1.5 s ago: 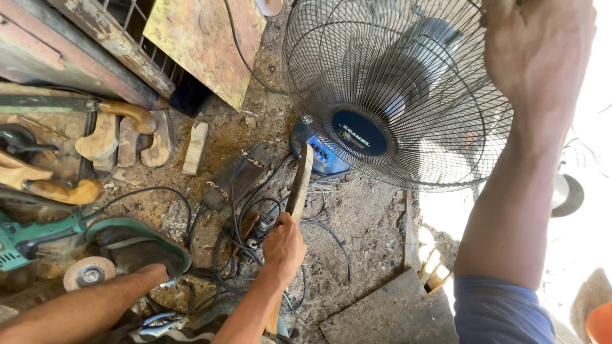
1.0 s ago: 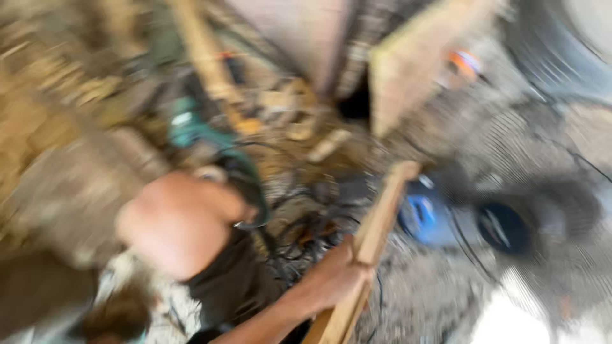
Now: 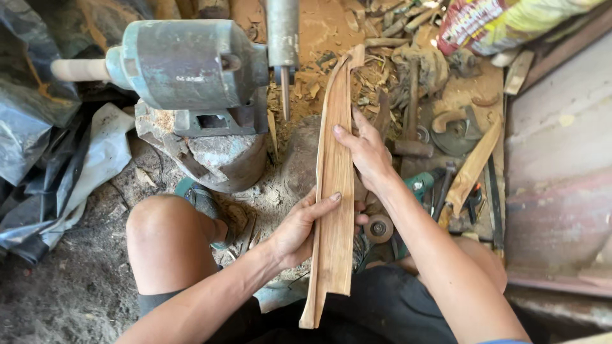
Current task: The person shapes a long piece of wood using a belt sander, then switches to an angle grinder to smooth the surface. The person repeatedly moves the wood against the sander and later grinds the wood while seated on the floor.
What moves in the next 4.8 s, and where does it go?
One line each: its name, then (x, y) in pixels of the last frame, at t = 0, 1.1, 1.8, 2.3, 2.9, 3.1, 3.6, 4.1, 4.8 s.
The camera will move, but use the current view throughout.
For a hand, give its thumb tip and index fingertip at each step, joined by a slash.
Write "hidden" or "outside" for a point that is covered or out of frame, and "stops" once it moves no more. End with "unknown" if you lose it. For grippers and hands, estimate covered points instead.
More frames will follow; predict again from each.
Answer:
long carved wooden sheath piece: (335, 182) (336, 128) (331, 129) (330, 124) (321, 133) (321, 130) (330, 135) (344, 135) (343, 143)
left hand: (338, 198)/(348, 190) (341, 134)/(347, 137) (336, 144)/(340, 146) (335, 134)/(341, 137) (323, 147)/(330, 151) (326, 150)/(331, 150) (337, 165)/(338, 161) unknown
right hand: (337, 129)/(342, 106) (335, 91)/(338, 82) (331, 99)/(337, 91) (328, 88)/(333, 77) (321, 104)/(320, 97) (319, 106)/(318, 95) (327, 112)/(327, 101) (338, 110)/(339, 102) (339, 115)/(340, 108)

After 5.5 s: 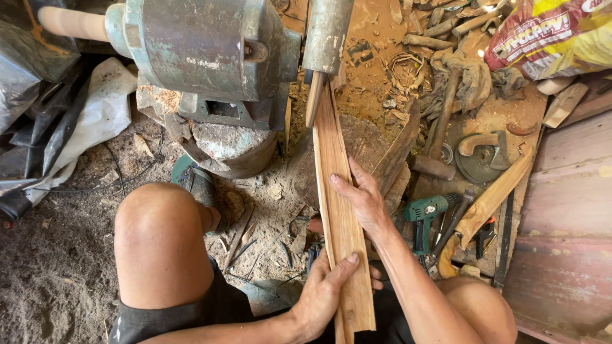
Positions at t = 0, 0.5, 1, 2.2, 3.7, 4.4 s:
long carved wooden sheath piece: (341, 212) (360, 239) (367, 247) (397, 210) (384, 224) (349, 218)
left hand: (355, 254)/(359, 249) (385, 286)/(369, 253) (346, 167)/(350, 170) (358, 170)/(354, 162) (345, 167)/(343, 159) (329, 151)/(331, 141)
right hand: (333, 181)/(342, 158) (347, 207)/(355, 178) (365, 226)/(367, 199) (390, 198)/(384, 180) (376, 207)/(373, 192) (344, 195)/(350, 174)

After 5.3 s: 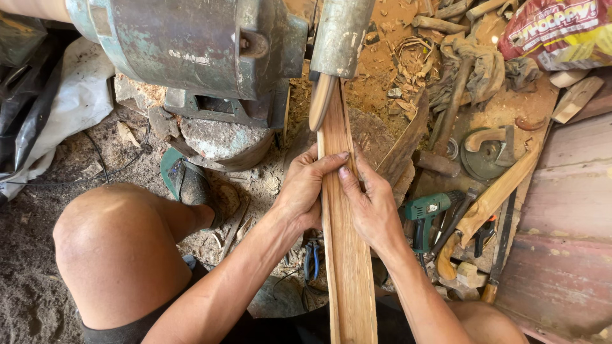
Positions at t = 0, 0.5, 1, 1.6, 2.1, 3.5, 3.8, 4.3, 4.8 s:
long carved wooden sheath piece: (345, 220) (347, 230) (373, 250) (399, 263) (407, 260) (352, 242) (344, 225) (335, 206) (351, 211)
left hand: (343, 154)/(342, 147) (342, 167)/(341, 160) (357, 202)/(355, 192) (379, 233)/(376, 219) (387, 240)/(381, 228) (340, 179)/(341, 173) (335, 164)/(336, 169) (329, 166)/(327, 164) (351, 260)/(343, 235)
right hand: (342, 174)/(354, 147) (342, 185)/(352, 156) (362, 217)/(366, 188) (386, 237)/(379, 197) (397, 243)/(386, 211) (344, 194)/(353, 167) (339, 180)/(345, 157) (337, 156)/(347, 142) (364, 157)/(385, 143)

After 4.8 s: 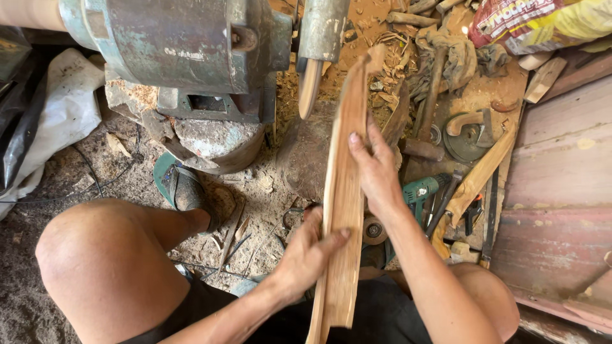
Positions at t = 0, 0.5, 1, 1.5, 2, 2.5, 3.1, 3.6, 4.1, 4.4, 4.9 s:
long carved wooden sheath piece: (345, 191) (377, 225) (341, 209) (344, 211) (355, 214) (371, 224) (367, 220) (353, 208) (346, 198) (351, 207) (365, 218)
left hand: (349, 235)/(339, 215) (354, 218)/(367, 212) (343, 208)/(344, 211) (347, 208)/(347, 213) (364, 221)/(366, 218) (384, 229)/(385, 225) (375, 228)/(370, 220) (360, 215)/(361, 213) (347, 195)/(349, 199) (354, 207)/(353, 209) (376, 226)/(374, 223)
right hand: (353, 138)/(372, 125) (364, 132)/(357, 128) (324, 135)/(318, 128) (319, 137)/(313, 134) (328, 156)/(330, 137) (335, 171)/(330, 147) (334, 162)/(333, 141) (326, 143)/(319, 136) (326, 123)/(321, 116) (325, 136)/(322, 134) (334, 165)/(334, 141)

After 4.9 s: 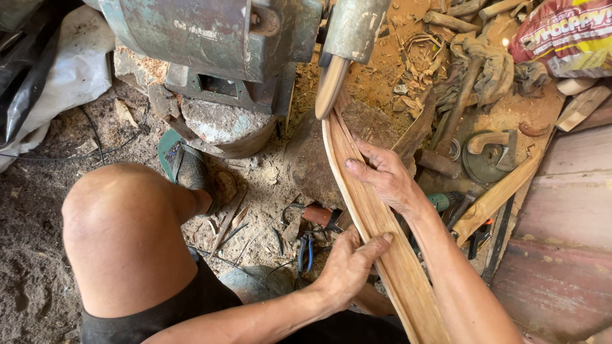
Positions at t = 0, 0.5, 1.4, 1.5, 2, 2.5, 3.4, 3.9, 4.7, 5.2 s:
long carved wooden sheath piece: (378, 227) (365, 229) (378, 183) (375, 160) (353, 101) (349, 97) (346, 114) (347, 143) (347, 184) (351, 206)
left hand: (389, 239)/(387, 233) (371, 227)/(357, 207) (347, 211)/(378, 217) (349, 229)/(365, 226) (334, 163)/(335, 174) (333, 151)/(333, 163) (330, 184)/(340, 200) (331, 226)/(333, 233) (340, 289)/(341, 283) (344, 326)/(324, 301)
right hand: (351, 167)/(353, 140) (377, 182)/(395, 159) (376, 116)/(363, 127) (380, 100)/(368, 103) (355, 76)/(361, 61) (352, 73)/(370, 49) (341, 98)/(368, 78) (339, 131)/(362, 109) (342, 185)/(364, 152) (354, 211)/(371, 174)

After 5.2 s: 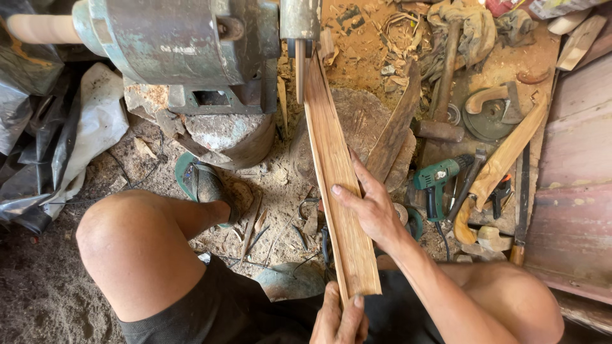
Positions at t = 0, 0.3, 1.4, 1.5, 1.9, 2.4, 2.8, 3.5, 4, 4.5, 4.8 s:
long carved wooden sheath piece: (339, 182) (369, 189) (353, 142) (344, 131) (323, 93) (323, 91) (321, 117) (329, 166) (347, 191) (341, 181) (338, 172)
left hand: (354, 299)/(334, 280) (359, 306)/(370, 302) (345, 187)/(358, 187) (346, 182)/(350, 180) (325, 139)/(330, 148) (322, 138)/(328, 148) (324, 174)/(329, 179) (344, 241)/(347, 240) (366, 284)/(356, 260) (372, 271)/(361, 254) (359, 256)/(358, 242)
right hand: (337, 182)/(352, 147) (363, 139)/(374, 121) (352, 77)/(342, 88) (342, 70)/(337, 71) (322, 54)/(329, 35) (321, 57)/(330, 35) (315, 83)/(328, 65) (318, 132)/(336, 106) (332, 152)/(340, 125) (326, 141)/(341, 116) (323, 129)/(339, 107)

